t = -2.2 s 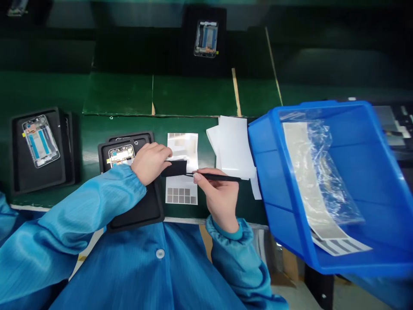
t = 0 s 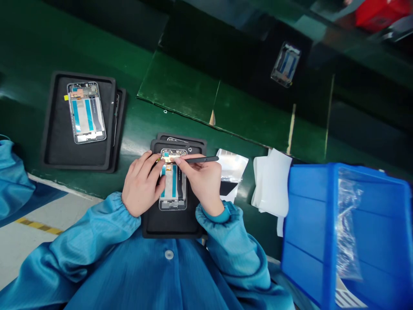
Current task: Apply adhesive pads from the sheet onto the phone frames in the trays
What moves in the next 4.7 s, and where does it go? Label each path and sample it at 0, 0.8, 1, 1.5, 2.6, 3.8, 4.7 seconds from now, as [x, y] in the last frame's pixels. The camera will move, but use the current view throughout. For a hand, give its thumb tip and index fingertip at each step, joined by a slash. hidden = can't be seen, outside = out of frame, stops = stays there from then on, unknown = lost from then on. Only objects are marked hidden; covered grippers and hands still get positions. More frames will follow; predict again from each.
black tweezers: [197, 159] [214, 167] [290, 205] [256, 231] [289, 247] [202, 170] [198, 170]
left hand: [164, 176]/[166, 161] [164, 178]/[173, 163] [165, 179]/[178, 164] [224, 210]/[222, 206] [239, 217]/[239, 206] [158, 178]/[160, 169] [158, 178]/[161, 168]
right hand: [177, 158]/[179, 158] [192, 160]/[194, 159] [254, 187]/[260, 186] [236, 221]/[239, 219] [253, 229]/[269, 232] [180, 166]/[182, 167] [178, 165]/[180, 166]

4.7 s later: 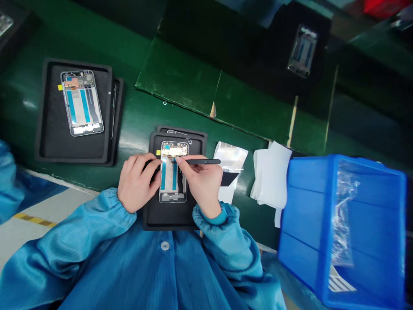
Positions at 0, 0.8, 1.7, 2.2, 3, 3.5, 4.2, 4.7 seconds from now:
black tweezers: [199, 162] [218, 170] [242, 198] [268, 207] [280, 205] [275, 205] [268, 199] [264, 199]
clear film with black adhesive strips: [229, 178] [229, 178] [229, 178] [229, 178] [231, 182] [231, 185] [222, 182] [221, 182]
black tray with phone frame: [172, 181] [172, 181] [174, 182] [102, 137] [104, 134] stops
left hand: [158, 171]/[161, 161] [163, 174]/[173, 163] [153, 164]/[145, 154] [71, 118]/[65, 127] [225, 177]/[222, 174] [228, 178]/[222, 179] [218, 178]/[214, 177] [217, 177]/[214, 177]
right hand: [178, 157]/[180, 159] [195, 163]/[197, 162] [219, 189]/[220, 188] [251, 198]/[251, 195] [255, 192]/[262, 189] [250, 191]/[256, 189] [243, 186]/[247, 183] [240, 186]/[244, 185]

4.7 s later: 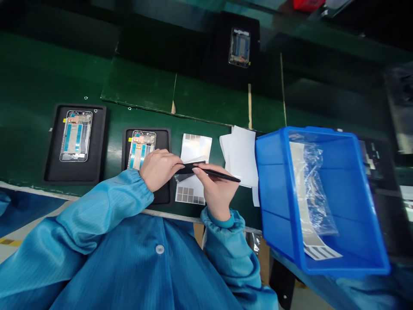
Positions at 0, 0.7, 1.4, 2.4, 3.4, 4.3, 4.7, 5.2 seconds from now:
black tweezers: [214, 174] [164, 150] [158, 146] [160, 148] [218, 201] [224, 202] [189, 183] [166, 162]
left hand: [181, 164]/[180, 166] [149, 189]/[146, 184] [135, 169]/[134, 159] [137, 166]/[139, 151] [185, 191]/[192, 182] [186, 189]/[187, 187] [154, 180]/[156, 183] [129, 168]/[131, 161]
right hand: [194, 167]/[198, 165] [144, 151]/[149, 151] [143, 146]/[146, 147] [145, 145]/[149, 146] [202, 196]/[204, 192] [201, 196]/[207, 193] [170, 182]/[174, 178] [149, 159]/[154, 159]

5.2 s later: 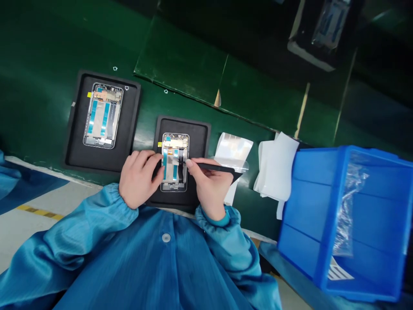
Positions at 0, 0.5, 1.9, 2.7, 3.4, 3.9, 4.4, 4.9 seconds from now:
black tweezers: [209, 167] [200, 157] [218, 170] [251, 214] [285, 191] [283, 188] [282, 185] [280, 183]
black tray with phone frame: [179, 164] [179, 164] [179, 164] [153, 152] hidden hidden hidden hidden
stack of black trays with phone frames: [325, 28] [325, 28] [325, 28] [325, 28] [325, 28] [325, 28] [325, 28] [259, 14]
left hand: [161, 166]/[162, 156] [163, 166]/[161, 151] [167, 167]/[174, 151] [112, 137]/[106, 126] [262, 98]/[260, 87] [297, 87]/[300, 83] [289, 82]/[294, 72] [207, 51]/[198, 41]
right hand: [188, 160]/[191, 160] [179, 151]/[182, 152] [194, 160]/[197, 158] [226, 204]/[231, 202] [280, 182]/[278, 180] [316, 193]/[322, 191] [280, 175]/[273, 171] [272, 175]/[271, 173]

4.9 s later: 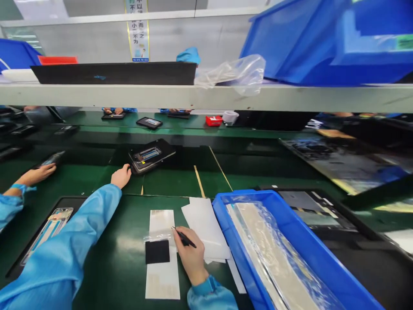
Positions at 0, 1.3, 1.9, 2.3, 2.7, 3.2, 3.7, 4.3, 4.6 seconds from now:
black tweezers: [185, 238] [187, 236] [163, 240] [145, 284] outside [181, 290] [175, 252] [173, 252] [174, 249]
stack of black trays with phone frames: [152, 156] hidden hidden [106, 251] [108, 253] [105, 249] stops
right hand: [177, 232]/[175, 231] [178, 232]/[178, 229] [147, 243]/[150, 233] outside outside [165, 286]/[168, 282] [159, 245]/[162, 239] [157, 244]/[161, 238] [158, 240]/[162, 238]

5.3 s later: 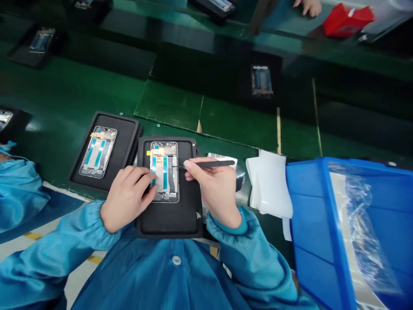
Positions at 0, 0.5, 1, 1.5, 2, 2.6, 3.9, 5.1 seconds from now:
black tweezers: [208, 164] [185, 149] [185, 149] [184, 149] [286, 199] [240, 224] [282, 239] [192, 162]
left hand: [154, 186]/[156, 178] [156, 172]/[155, 154] [156, 173]/[154, 154] [156, 171]/[157, 154] [157, 173]/[161, 154] [213, 211]/[206, 212] [223, 208]/[229, 208] [163, 203]/[162, 197]
right hand: [186, 161]/[189, 162] [165, 147]/[169, 149] [164, 147]/[169, 150] [165, 148]/[168, 150] [243, 183]/[249, 181] [223, 217]/[223, 214] [248, 226]/[255, 225] [169, 160]/[174, 161]

